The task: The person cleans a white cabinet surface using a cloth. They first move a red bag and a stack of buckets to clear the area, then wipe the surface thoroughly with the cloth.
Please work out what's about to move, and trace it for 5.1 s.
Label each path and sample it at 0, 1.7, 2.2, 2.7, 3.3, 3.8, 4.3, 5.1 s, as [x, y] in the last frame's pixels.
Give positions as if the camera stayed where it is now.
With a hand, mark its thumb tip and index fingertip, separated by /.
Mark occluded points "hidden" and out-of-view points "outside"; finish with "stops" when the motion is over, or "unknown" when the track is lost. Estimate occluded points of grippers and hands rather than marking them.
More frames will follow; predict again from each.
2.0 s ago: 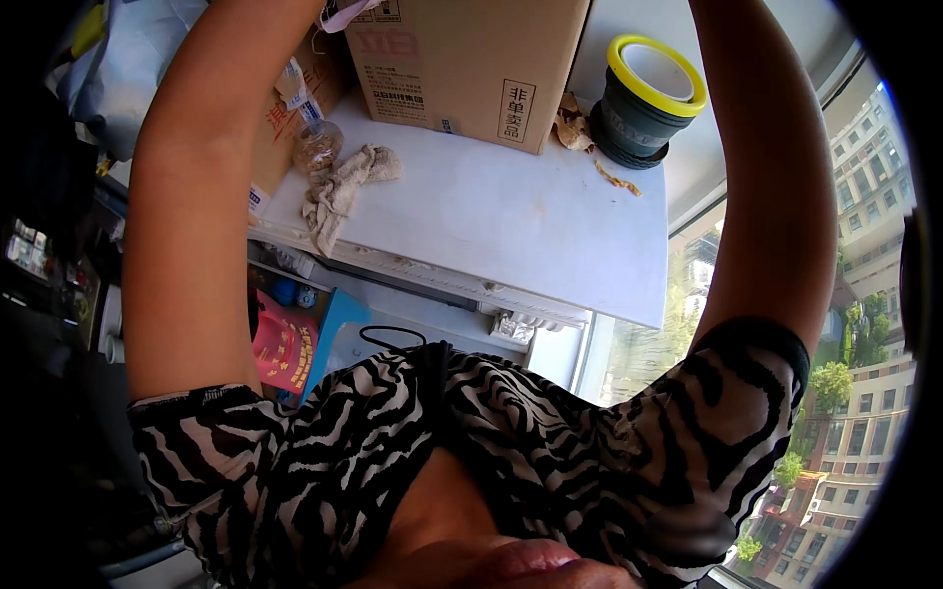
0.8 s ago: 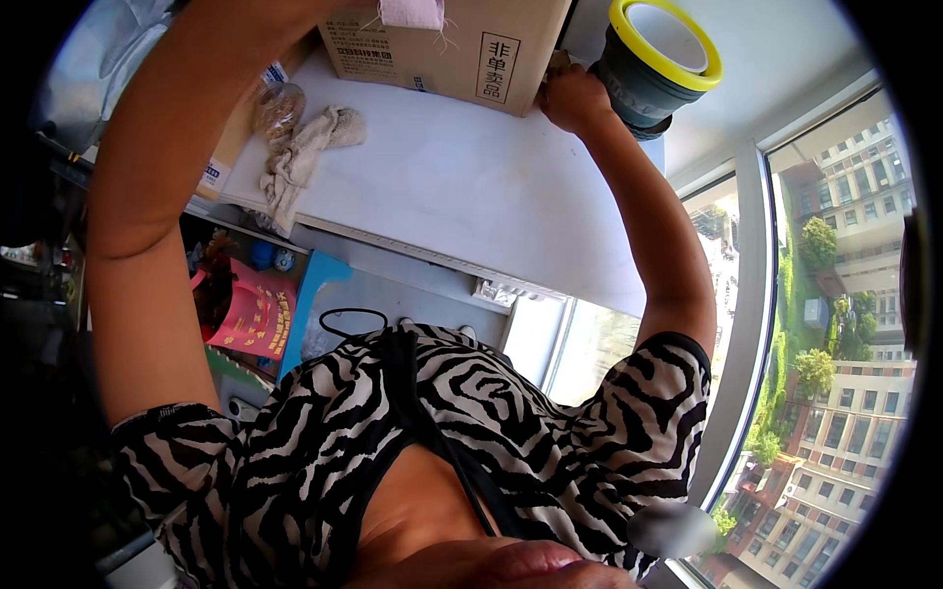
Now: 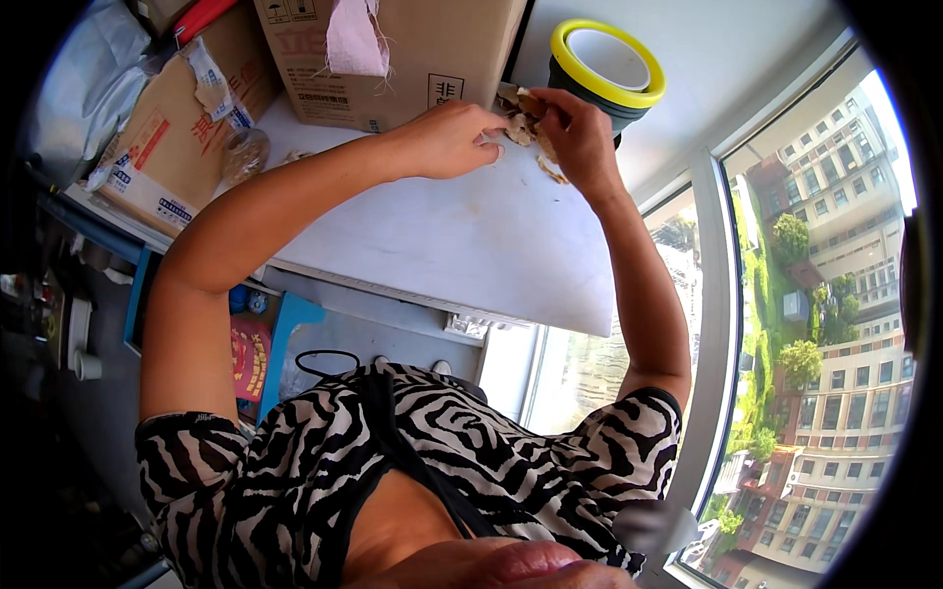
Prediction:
beige cleaning cloth: [295, 158] [295, 158] [295, 158] [295, 158] hidden hidden hidden [281, 185]
bunch of dried peels: [528, 124] [516, 136] [518, 173] [532, 175] [529, 131] [619, 42] [606, 66] [604, 62]
left hand: [490, 151]/[503, 124] [513, 145]/[502, 130] [498, 183]/[535, 137] [507, 178]/[515, 165] [492, 122]/[493, 123] [598, 40]/[596, 32] [611, 43]/[603, 22] [273, 210]/[269, 172]
right hand: [550, 105]/[538, 87] [576, 182]/[572, 177] [580, 191]/[580, 188] [581, 199]/[577, 196] [590, 205]/[588, 202] [660, 95]/[660, 93] [658, 100]/[656, 92] [498, 208]/[480, 199]

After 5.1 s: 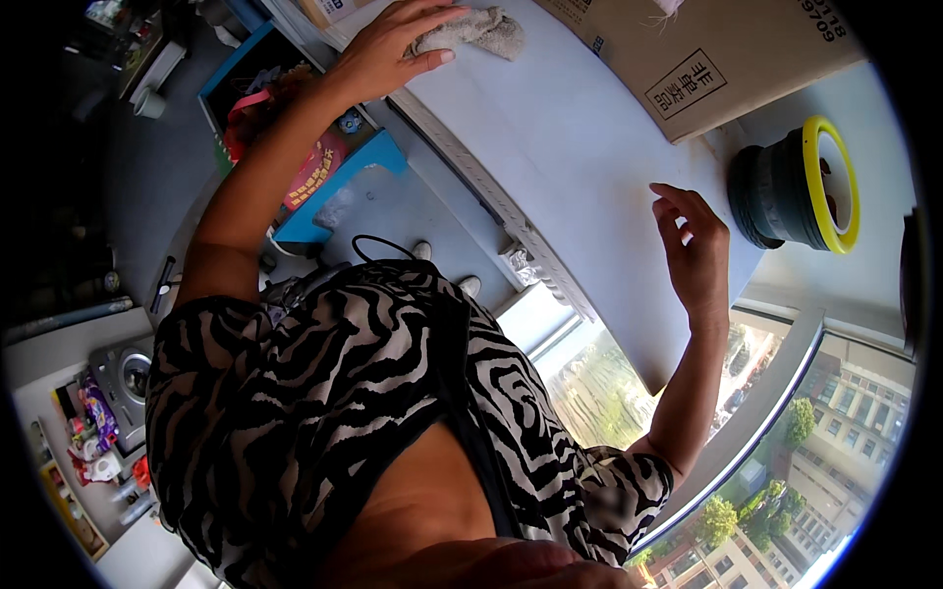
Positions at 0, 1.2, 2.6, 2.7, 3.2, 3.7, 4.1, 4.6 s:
beige cleaning cloth: [469, 31] [554, 88] [613, 178] [603, 176] [613, 179] [613, 175] [593, 173] [528, 91]
left hand: [445, 48]/[466, 11] [547, 100]/[585, 80] [631, 183]/[649, 183] [577, 187]/[608, 189] [601, 186]/[628, 188] [621, 185]/[637, 182] [604, 185]/[627, 184] [583, 50]/[618, 51]
right hand: [664, 212]/[656, 191] [714, 279]/[714, 259] [681, 309]/[684, 291] [681, 311]/[683, 295] [680, 308]/[682, 291] [680, 304]/[681, 286] [679, 308]/[680, 291] [680, 279]/[690, 255]

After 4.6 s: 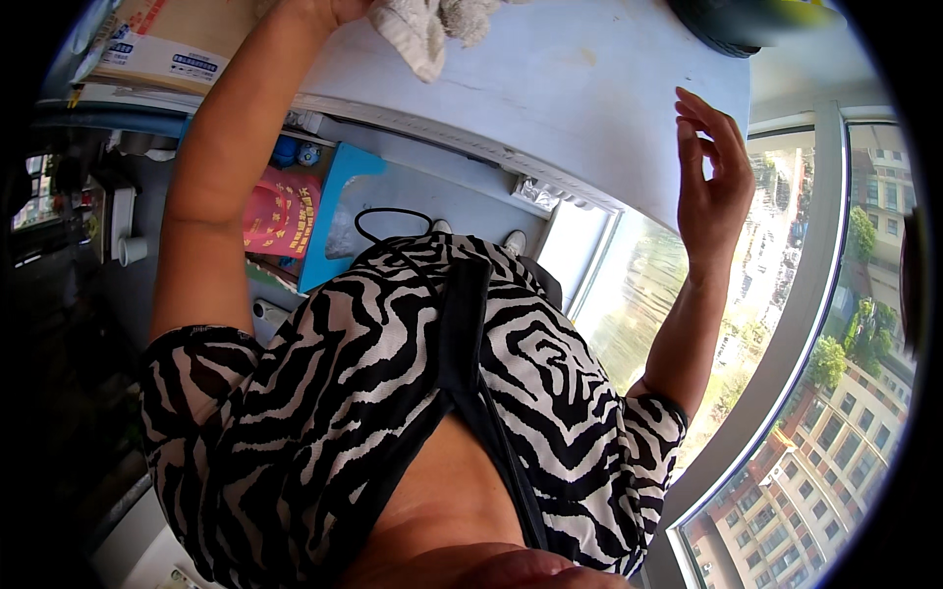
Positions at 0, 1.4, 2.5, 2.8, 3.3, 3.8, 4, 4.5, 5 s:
beige cleaning cloth: [430, 27] [690, 175] [670, 190] [711, 208] [711, 214] [704, 192] [675, 158] stops
left hand: outside [658, 184]/[702, 196] [632, 210]/[676, 226] [676, 230]/[713, 239] [683, 234]/[717, 245] [679, 216]/[708, 219] [643, 174]/[690, 188] stops
right hand: [684, 129]/[680, 99] [762, 257]/[759, 220] [736, 309]/[720, 257] [731, 295]/[716, 253] [719, 267]/[714, 248] [719, 249]/[703, 231] [720, 239]/[702, 232] [719, 239]/[708, 234] [715, 241]/[701, 239]

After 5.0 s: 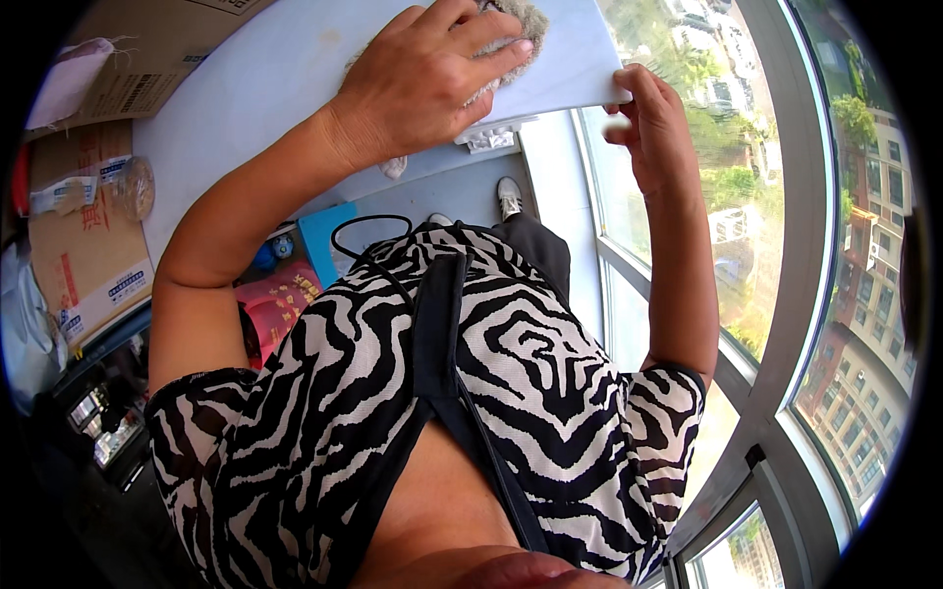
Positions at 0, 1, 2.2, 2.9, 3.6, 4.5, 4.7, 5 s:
beige cleaning cloth: [479, 44] [557, 51] [565, 43] [273, 107] [280, 114] [288, 166] [202, 208] [169, 152]
left hand: [476, 80]/[534, 48] [562, 109]/[614, 78] [559, 102]/[616, 77] [307, 129]/[326, 79] [335, 87]/[340, 62] [317, 160]/[319, 141] [225, 154]/[246, 116] [185, 195]/[159, 160]
right hand: [620, 72]/[606, 81] [654, 99]/[644, 79] [688, 93]/[685, 70] [472, 104]/[424, 55] [373, 101]/[331, 38] [346, 206]/[306, 117] [274, 261]/[208, 143] [247, 119]/[172, 100]

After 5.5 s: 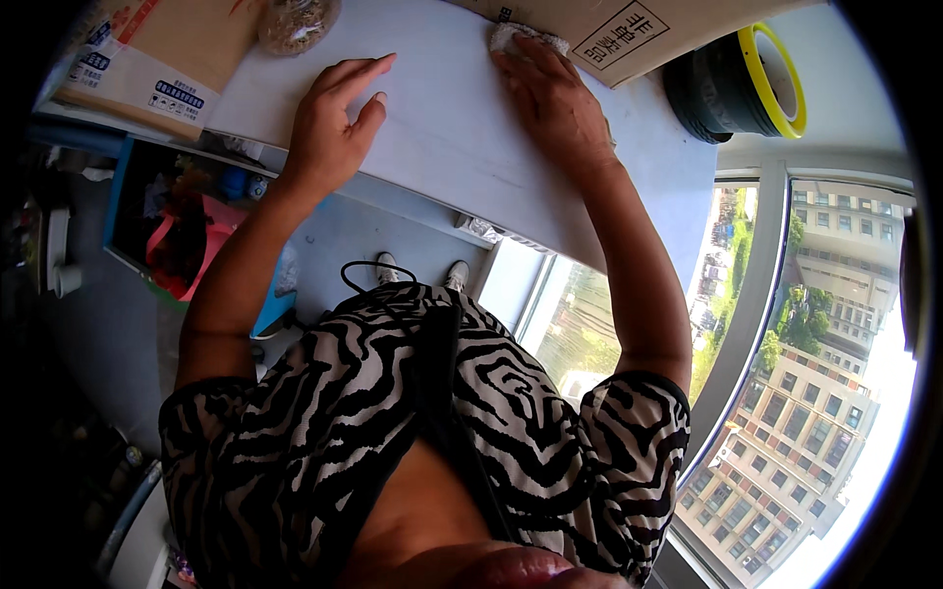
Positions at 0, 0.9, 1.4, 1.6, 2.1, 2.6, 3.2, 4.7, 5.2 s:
beige cleaning cloth: [533, 59] [684, 195] [692, 213] [692, 213] [692, 213] [692, 213] [692, 213] [711, 126] [663, 74]
stack of green buckets with yellow rim: [737, 85] [737, 85] [737, 85] [736, 85] [750, 102] [818, 197] [563, 91] [434, 36] [434, 36]
left hand: [374, 96]/[394, 57] [575, 135]/[593, 98] [740, 46]/[671, 28] [730, 29]/[674, 13] [750, 36]/[728, 62] [865, 115]/[843, 141] outside/[475, 5] [540, 181]/[568, 158] [551, 196]/[585, 163]
right hand: [514, 82]/[503, 57] [700, 161]/[682, 145] [750, 110]/[728, 102] [756, 90]/[729, 68] [771, 100]/[745, 75] [834, 176]/[814, 140] [636, 102]/[561, 80] [714, 109]/[724, 107] [662, 55]/[654, 36]

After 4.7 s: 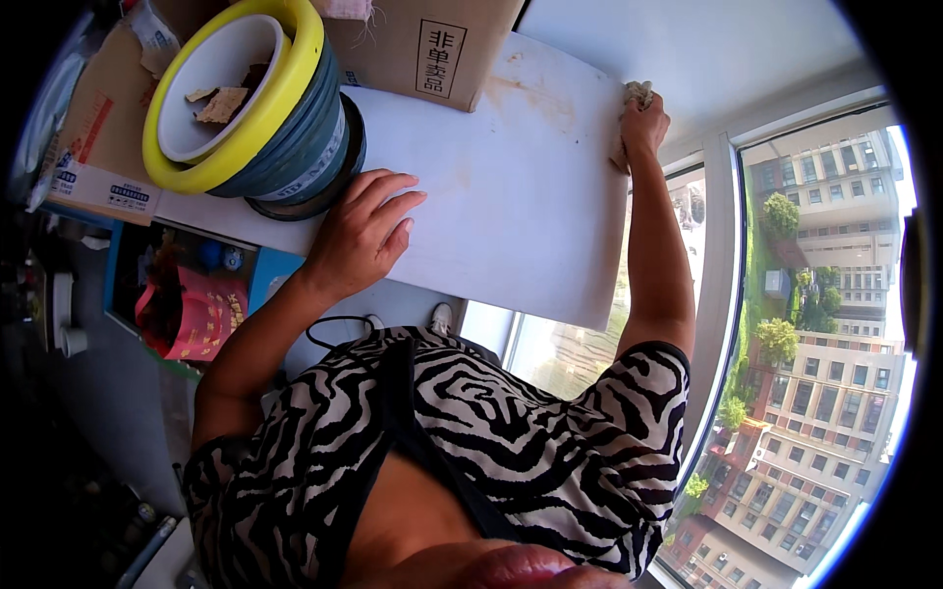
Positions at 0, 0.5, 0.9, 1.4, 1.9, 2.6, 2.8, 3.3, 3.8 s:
beige cleaning cloth: [632, 118] [555, 78] [517, 123] [556, 59] [512, 132] [599, 102] [597, 108] [517, 135] [513, 138]
left hand: [402, 221]/[422, 193] [415, 233]/[439, 193] [412, 232]/[436, 190] [409, 228]/[429, 190] [414, 230]/[438, 197] [402, 230]/[420, 198] [405, 234]/[427, 201] [410, 236]/[431, 204] [417, 239]/[437, 201]
right hand: [631, 98]/[644, 93] [551, 58]/[540, 42] [519, 127]/[498, 110] [526, 46]/[531, 26] [503, 143]/[486, 121] [595, 83]/[601, 60] [596, 79]/[600, 63] [516, 110]/[496, 88] [511, 98]/[504, 94]

